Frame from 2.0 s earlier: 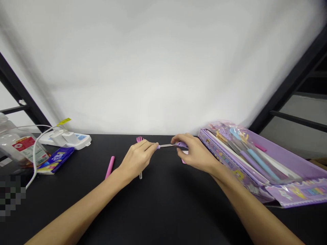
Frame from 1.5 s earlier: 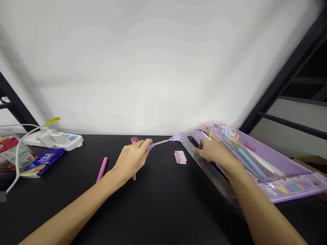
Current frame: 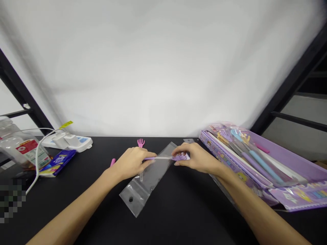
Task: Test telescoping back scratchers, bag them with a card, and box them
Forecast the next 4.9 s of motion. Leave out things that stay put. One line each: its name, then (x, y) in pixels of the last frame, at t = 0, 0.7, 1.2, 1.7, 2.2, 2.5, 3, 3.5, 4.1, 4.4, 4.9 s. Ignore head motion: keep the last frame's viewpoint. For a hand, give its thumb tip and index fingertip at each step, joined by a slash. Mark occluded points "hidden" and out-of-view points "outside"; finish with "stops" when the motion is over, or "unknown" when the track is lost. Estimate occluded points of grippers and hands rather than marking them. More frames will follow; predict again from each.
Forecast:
purple telescoping back scratcher: (157, 158) (156, 153) (160, 159) (159, 151) (159, 151) (160, 154) (158, 148) (163, 149) (166, 147) (167, 145) (175, 138)
clear plastic sleeve bag: (151, 177) (183, 151) (177, 148) (178, 140) (176, 136) (177, 140) (176, 140) (179, 134) (175, 141) (183, 132) (179, 137)
left hand: (154, 159)/(154, 163) (152, 157)/(156, 156) (155, 160)/(156, 162) (152, 154)/(156, 150) (153, 154)/(156, 148) (154, 157)/(158, 154) (149, 152)/(155, 145) (158, 157)/(163, 150) (161, 154)/(150, 139) (162, 159)/(163, 152) (165, 159)/(163, 152)
right hand: (176, 166)/(172, 157) (189, 135)/(187, 139) (185, 133)/(188, 141) (192, 134)/(188, 137) (189, 133)/(180, 135) (187, 131)/(182, 138) (186, 133)/(180, 138) (184, 132)/(182, 140) (164, 149)/(161, 157) (171, 141)/(167, 143) (174, 139)/(171, 140)

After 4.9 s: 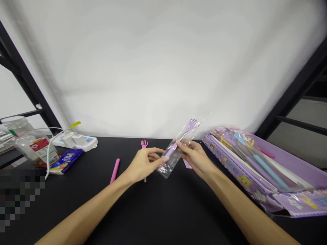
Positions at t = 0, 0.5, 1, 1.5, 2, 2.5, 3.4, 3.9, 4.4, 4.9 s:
purple telescoping back scratcher: (178, 140) (182, 134) (178, 136) (173, 138) (166, 183) (168, 197) (171, 209) (168, 216) (165, 218) (164, 216)
clear plastic sleeve bag: (183, 140) (185, 136) (182, 136) (176, 138) (172, 187) (171, 197) (172, 206) (170, 209) (167, 210) (166, 209)
small lilac printed card: (187, 164) (187, 164) (187, 164) (187, 164) (187, 164) (187, 161) (172, 158) (176, 152) (177, 159) (180, 151)
left hand: (168, 160)/(167, 153) (172, 163)/(168, 161) (172, 166)/(167, 168) (178, 173)/(170, 168) (156, 144)/(155, 139) (165, 158)/(162, 139) (173, 170)/(169, 144) (172, 174)/(170, 141) stops
right hand: (178, 141)/(175, 142) (177, 142)/(174, 141) (175, 145)/(171, 142) (169, 151)/(167, 148) (168, 193)/(171, 191) (186, 168)/(184, 155) (171, 160)/(170, 155) (175, 157)/(182, 154) (177, 168)/(178, 152) (176, 152)/(174, 153)

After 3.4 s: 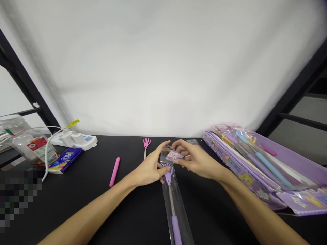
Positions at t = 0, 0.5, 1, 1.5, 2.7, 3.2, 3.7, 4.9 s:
purple telescoping back scratcher: (173, 208) (170, 215) (167, 216) (166, 214) (170, 208) (194, 167) (259, 156) hidden
clear plastic sleeve bag: (174, 204) (172, 207) (169, 209) (168, 208) (172, 205) (197, 172) (258, 154) hidden
small lilac printed card: (174, 156) (178, 150) (179, 157) (182, 149) (173, 152) (172, 123) (236, 125) hidden
pink claw on telescoping metal rod: (145, 155) (145, 155) (145, 155) (145, 155) (145, 155) (145, 155) (145, 155) (133, 159)
left hand: (174, 168)/(170, 142) (174, 172)/(172, 139) (174, 173)/(173, 140) (175, 173)/(172, 139) (173, 164)/(164, 133) (176, 132)/(170, 118) (238, 159)/(236, 149) (126, 163)/(128, 158)
right hand: (172, 158)/(171, 153) (176, 155)/(183, 152) (179, 166)/(180, 150) (178, 150)/(176, 151) (177, 147)/(177, 148) (185, 154)/(192, 151) (249, 139)/(250, 139) (141, 164)/(149, 165)

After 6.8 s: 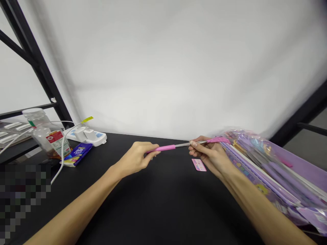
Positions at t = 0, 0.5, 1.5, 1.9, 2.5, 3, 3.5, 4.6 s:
pink handle grip: (161, 149) (164, 152) (162, 152) (146, 155) (132, 142) (100, 126) (73, 116) (140, 140)
pink claw on telescoping metal rod: (199, 143) (194, 148) (188, 146) (176, 151) (174, 147) (171, 139) (159, 136) (177, 148)
left hand: (159, 152)/(160, 154) (162, 155)/(165, 152) (161, 154)/(164, 150) (163, 152)/(163, 149) (150, 146)/(150, 145) (137, 134)/(139, 130) (139, 133)/(142, 122) (157, 147)/(163, 141)
right hand: (191, 143)/(191, 144) (180, 145)/(182, 149) (183, 144)/(185, 148) (173, 145)/(173, 149) (176, 147)/(179, 152) (197, 141)/(201, 148) (200, 145)/(202, 151) (185, 149)/(185, 149)

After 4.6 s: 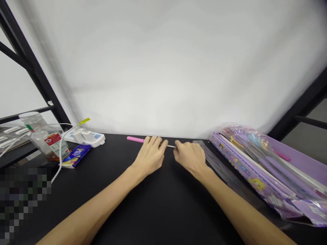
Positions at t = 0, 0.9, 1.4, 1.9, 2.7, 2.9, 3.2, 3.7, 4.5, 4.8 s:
pink handle grip: (137, 140) (119, 127) (87, 116) (68, 120) (116, 129) (136, 140) (134, 136) (140, 143) (103, 125) (115, 134)
pink claw on telescoping metal rod: (173, 146) (170, 139) (160, 132) (153, 136) (172, 139) (182, 146) (182, 143) (171, 152) (170, 135) (175, 143)
left hand: (154, 146)/(160, 140) (147, 142)/(153, 130) (139, 134)/(141, 126) (153, 142)/(159, 134) (147, 139)/(151, 135) (151, 143)/(153, 141) (144, 140)/(145, 141) (160, 153)/(164, 153) (138, 134)/(140, 131) (155, 145)/(158, 137)
right hand: (183, 147)/(183, 146) (187, 142)/(191, 147) (204, 142)/(205, 146) (205, 144)/(206, 150) (194, 145)/(194, 149) (191, 145)/(191, 148) (195, 144)/(196, 148) (172, 151)/(176, 157) (206, 137)/(214, 148) (196, 141)/(203, 152)

